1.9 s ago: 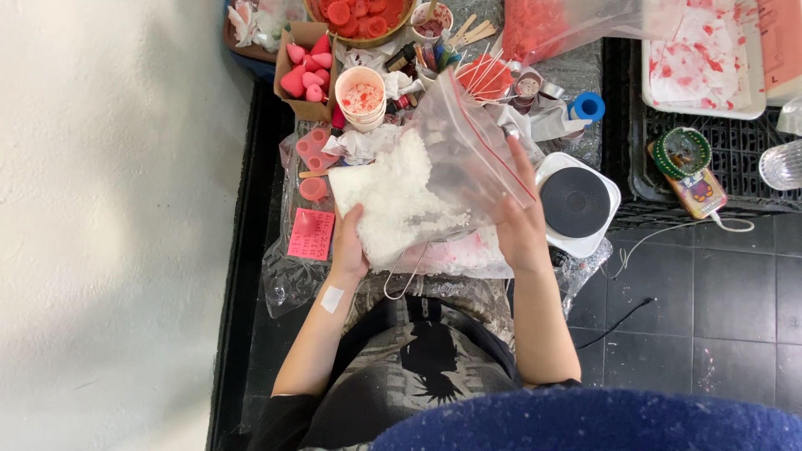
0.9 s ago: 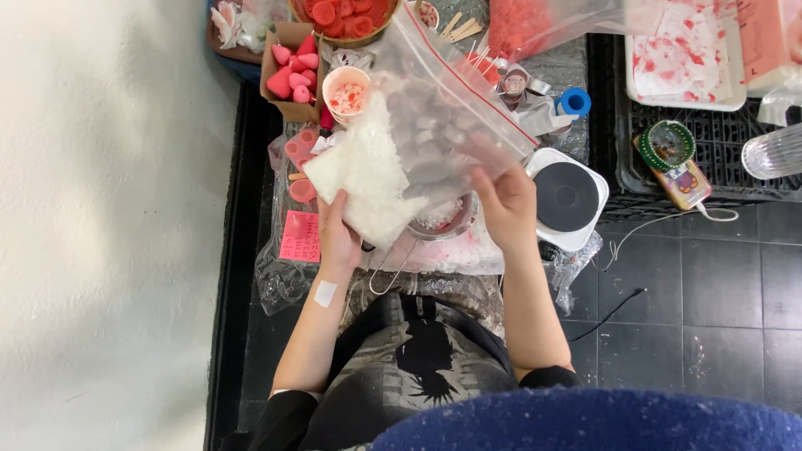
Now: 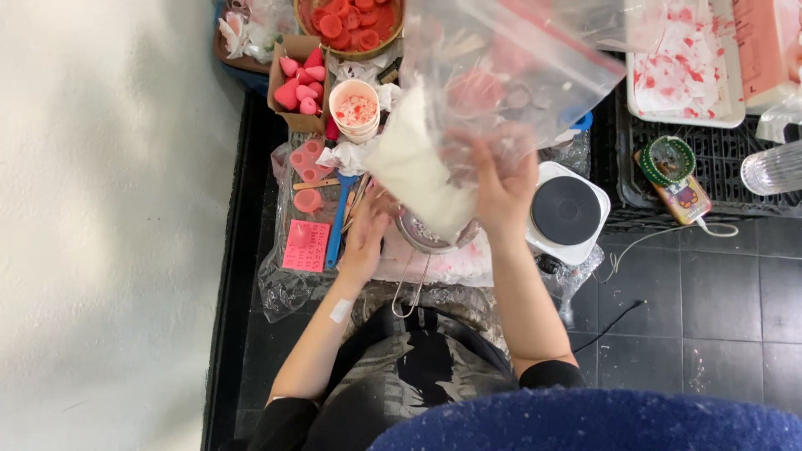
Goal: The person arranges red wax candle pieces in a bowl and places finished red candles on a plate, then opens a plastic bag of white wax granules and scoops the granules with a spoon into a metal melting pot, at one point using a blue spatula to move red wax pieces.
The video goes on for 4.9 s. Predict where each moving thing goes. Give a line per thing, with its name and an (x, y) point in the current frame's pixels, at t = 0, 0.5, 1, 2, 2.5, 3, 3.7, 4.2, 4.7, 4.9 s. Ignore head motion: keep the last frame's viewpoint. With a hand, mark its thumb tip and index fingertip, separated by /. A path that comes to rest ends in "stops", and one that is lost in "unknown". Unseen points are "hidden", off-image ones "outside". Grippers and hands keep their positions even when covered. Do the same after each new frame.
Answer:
clear zip bag of white wax granules: (479, 110) (539, 1) outside (555, 20) stops
metal melting pot with wire handle: (436, 220) (453, 201) (452, 185) (445, 204) (512, 185) (627, 200) (629, 189) (610, 198) (600, 201) (600, 199)
left hand: (384, 216)/(377, 185) (417, 228)/(419, 208) (426, 213)/(425, 198) (421, 271)/(398, 249) (454, 255)/(451, 231) (537, 240)/(541, 213) (516, 208)/(518, 168) (392, 237)/(391, 229) (381, 199)/(379, 186) (379, 178)/(380, 175)
right hand: (480, 142)/(489, 133) outside outside (549, 39)/(578, 45) (537, 189)/(546, 171) (648, 228)/(655, 220) (652, 228)/(652, 208) (606, 219)/(612, 221) (557, 218)/(561, 211) (566, 221)/(569, 214)

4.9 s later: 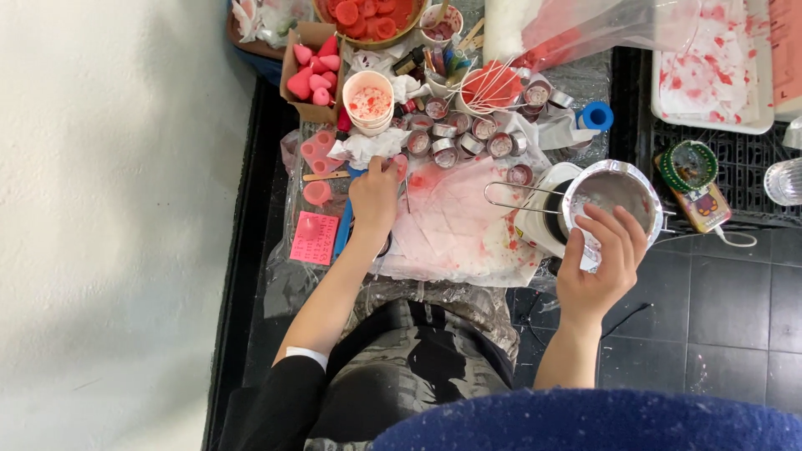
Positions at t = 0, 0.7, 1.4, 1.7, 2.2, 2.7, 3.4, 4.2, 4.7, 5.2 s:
metal melting pot with wire handle: (612, 209) (620, 203) (620, 207) (620, 214) (633, 216) (632, 219) (630, 226) stops
blue silicone spatula: (346, 220) (346, 220) (346, 220) (346, 220) (346, 220) (346, 220) (365, 213) (429, 210) (464, 183) (439, 49)
left hand: (389, 175)/(390, 172) (397, 167)/(400, 159) (401, 163)/(397, 163) (545, 182)/(543, 173) (604, 215)/(602, 209) (430, 226)/(431, 215) (368, 251)/(364, 247) (385, 240)/(377, 233) (393, 203)/(385, 187) (379, 43)/(384, 15)
right hand: (575, 228)/(580, 221) (582, 227)/(586, 222) (594, 226)/(597, 221) (626, 231)/(627, 227) (656, 240)/(666, 232) (647, 228)/(644, 206) (374, 217)/(355, 215) (429, 215)/(435, 216) (483, 191)/(475, 190) (465, 54)/(465, 53)

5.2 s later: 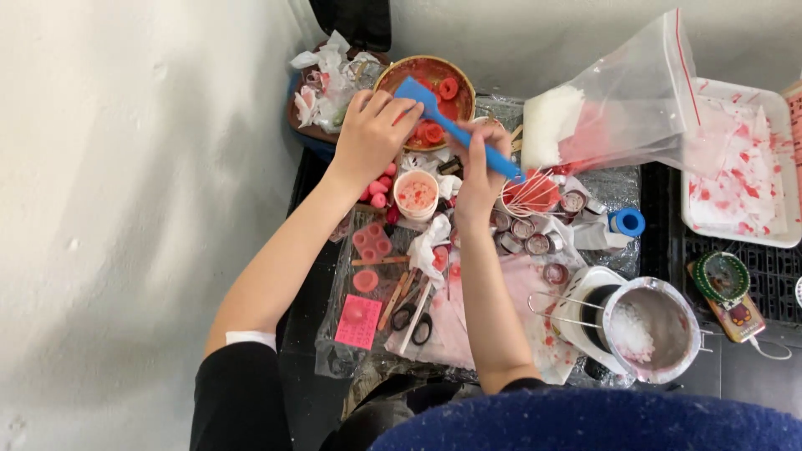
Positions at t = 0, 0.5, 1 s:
blue silicone spatula: (459, 130) (477, 83) (492, 95)
left hand: (412, 122)/(418, 104) (429, 90)/(426, 89) (417, 96)/(416, 85)
right hand: (479, 136)/(478, 135) (496, 73)/(493, 76) (531, 75)/(518, 82)

